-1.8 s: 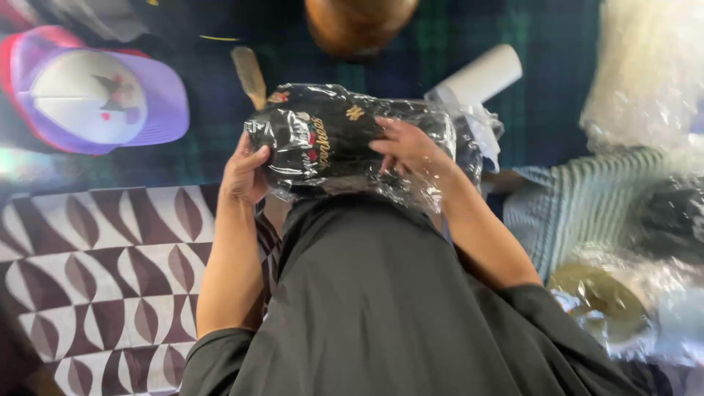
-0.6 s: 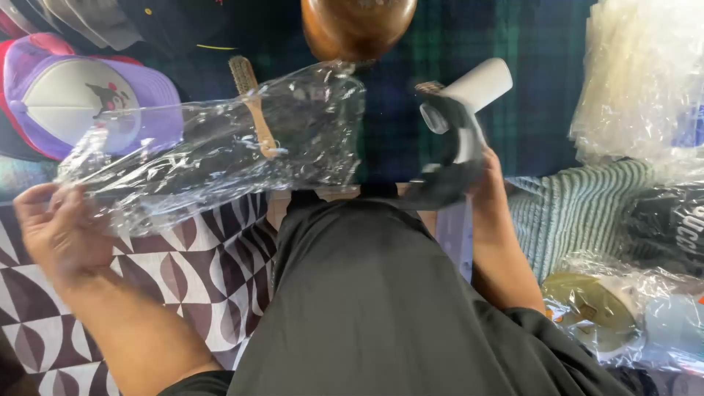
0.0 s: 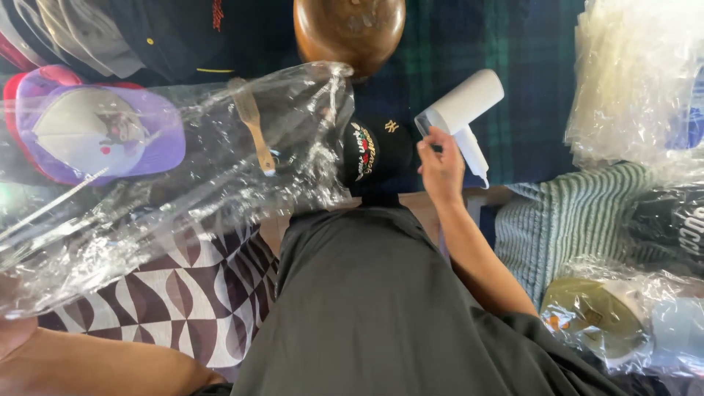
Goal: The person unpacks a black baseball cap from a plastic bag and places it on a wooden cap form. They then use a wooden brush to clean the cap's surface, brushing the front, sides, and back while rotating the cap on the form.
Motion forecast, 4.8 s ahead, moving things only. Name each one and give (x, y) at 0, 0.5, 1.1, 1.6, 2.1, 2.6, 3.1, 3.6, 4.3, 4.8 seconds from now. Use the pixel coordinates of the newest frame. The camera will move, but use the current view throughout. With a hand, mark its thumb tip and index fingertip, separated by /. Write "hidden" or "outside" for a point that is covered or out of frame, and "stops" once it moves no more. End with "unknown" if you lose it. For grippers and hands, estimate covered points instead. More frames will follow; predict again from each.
clear plastic bag: (260, 148) (335, 109) outside outside outside outside outside outside (410, 9) (410, 9)
round wooden cap form: (349, 27) (349, 27) (349, 27) (349, 27) (349, 27) (349, 27) (349, 27) (349, 27) (349, 27) outside
right hand: (422, 143)/(432, 130) (416, 162)/(406, 128) outside outside (389, 0)/outside outside outside outside outside (386, 22)/(398, 5)

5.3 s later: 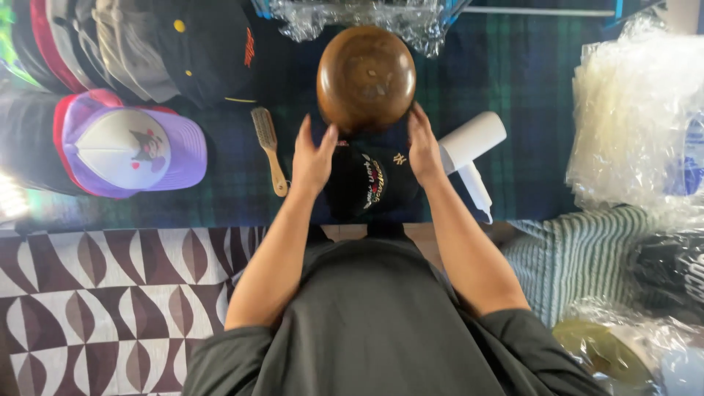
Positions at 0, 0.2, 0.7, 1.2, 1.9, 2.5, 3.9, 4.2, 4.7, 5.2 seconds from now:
black embroidered baseball cap: (370, 179) (362, 180) (359, 196) (383, 164) (366, 144) (373, 85) (366, 95) (364, 90) (361, 120) (361, 130)
left hand: (332, 124)/(312, 114) (328, 165)/(321, 169) (345, 190)/(338, 190) (339, 216)/(320, 181) (298, 186)/(303, 175) (340, 24)/(338, 14) (308, 88)/(313, 78) (306, 75)/(319, 71) (299, 108)/(315, 105) (315, 144)/(309, 127)
right hand: (410, 119)/(410, 100) (392, 168)/(395, 140) (390, 195)/(381, 158) (402, 220)/(405, 174) (475, 101)/(479, 83) (423, 39)/(418, 28) (410, 40)/(396, 38) (415, 50)/(397, 53) (412, 84)/(400, 80) (408, 137)/(409, 122)

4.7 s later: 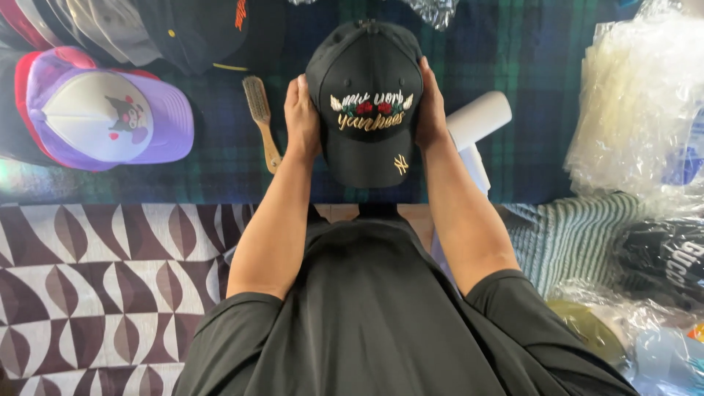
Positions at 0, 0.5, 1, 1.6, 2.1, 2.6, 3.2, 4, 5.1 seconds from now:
black embroidered baseball cap: (366, 101) (365, 112) (368, 116) (368, 106) (363, 104) (366, 111) (366, 119) (364, 112) (364, 112)
wooden brush: (262, 122) (262, 122) (262, 122) (262, 122) (262, 122) (262, 122) (262, 122) (262, 122) (300, 94)
left hand: (301, 85)/(317, 83) (315, 125)/(309, 106) (304, 108)/(296, 87) (329, 35)/(343, 37) (340, 37)/(351, 35) (317, 76)/(324, 57) (326, 75)/(320, 53) (300, 129)/(261, 112) (311, 124)/(305, 90)
right hand: (423, 66)/(409, 60) (414, 122)/(415, 107) (427, 119)/(430, 107) (421, 58)/(397, 55) (418, 59)/(403, 47) (410, 70)/(404, 54) (414, 75)/(407, 57) (359, 133)/(391, 88) (396, 103)/(404, 78)

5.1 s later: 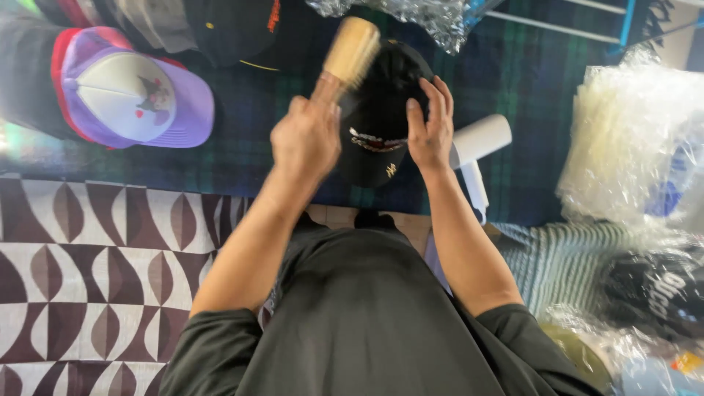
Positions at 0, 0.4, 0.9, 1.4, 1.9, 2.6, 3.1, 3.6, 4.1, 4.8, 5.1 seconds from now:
wooden brush: (343, 64) (319, 119) (315, 105) (325, 117) (313, 125) (312, 120) (310, 95) (321, 130) (398, 116) (342, 136) (372, 177)
left hand: (330, 115)/(329, 81) (327, 155)/(311, 129) (322, 159)/(312, 132) (330, 165)/(321, 138) (322, 166)/(313, 140) (321, 161)/(312, 139) (312, 131)/(305, 105) (324, 169)/(312, 145) (315, 158)/(314, 153) (298, 149)/(335, 159) (291, 144)/(332, 156)
right hand: (410, 104)/(418, 83) (412, 105)/(420, 84) (408, 103)/(415, 82) (414, 104)/(422, 83) (413, 106)/(422, 84) (408, 121)/(428, 92) (412, 121)/(427, 94) (380, 155)/(384, 148) (393, 160)/(407, 147) (345, 170)/(353, 162) (375, 202)/(385, 203)

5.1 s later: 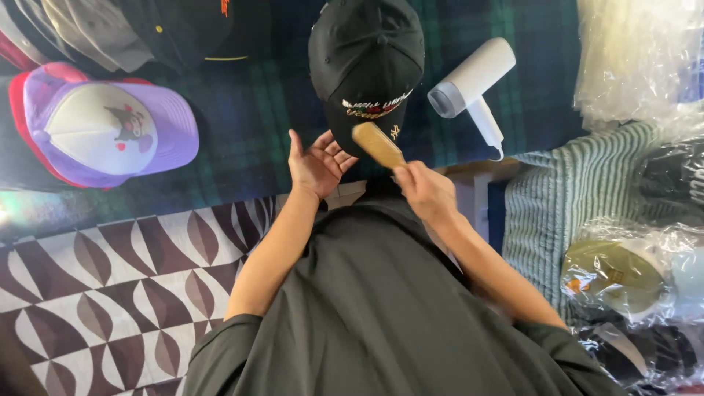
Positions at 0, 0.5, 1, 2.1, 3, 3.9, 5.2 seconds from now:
wooden brush: (381, 147) (442, 123) (406, 148) (426, 137) (407, 64) (436, 69) (430, 92)
left hand: (287, 134)/(333, 135) (315, 133)/(334, 134) (333, 132)/(340, 135) (335, 138)/(336, 135) (336, 65)/(319, 38) stops
right hand: (390, 172)/(400, 170) (445, 150)/(451, 152) (428, 161)/(436, 167) (438, 158)/(443, 161) (435, 94)/(435, 100) (451, 102)/(446, 98) (437, 118)/(418, 131)

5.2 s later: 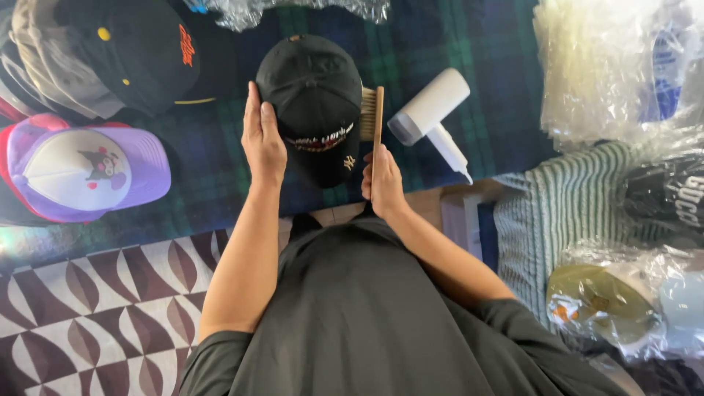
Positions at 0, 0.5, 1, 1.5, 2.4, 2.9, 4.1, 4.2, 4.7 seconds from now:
wooden brush: (375, 124) (352, 94) (351, 85) (355, 92) (385, 114) (371, 95) (320, 131) (399, 94) (324, 181)
left hand: (264, 108)/(251, 86) (263, 109)/(249, 87) (265, 110)/(250, 88) (265, 109)/(249, 87) (263, 108)/(249, 87) (264, 108)/(250, 87) (286, 159)/(285, 148) (292, 168)/(291, 159) (282, 171)/(292, 171)
right hand: (383, 149)/(368, 161) (372, 124)/(379, 109) (379, 115)/(387, 95) (395, 108)/(399, 99) (387, 134)/(376, 142) (385, 104)/(375, 113) (353, 155)/(356, 143) (391, 132)/(397, 123) (345, 194)/(353, 183)

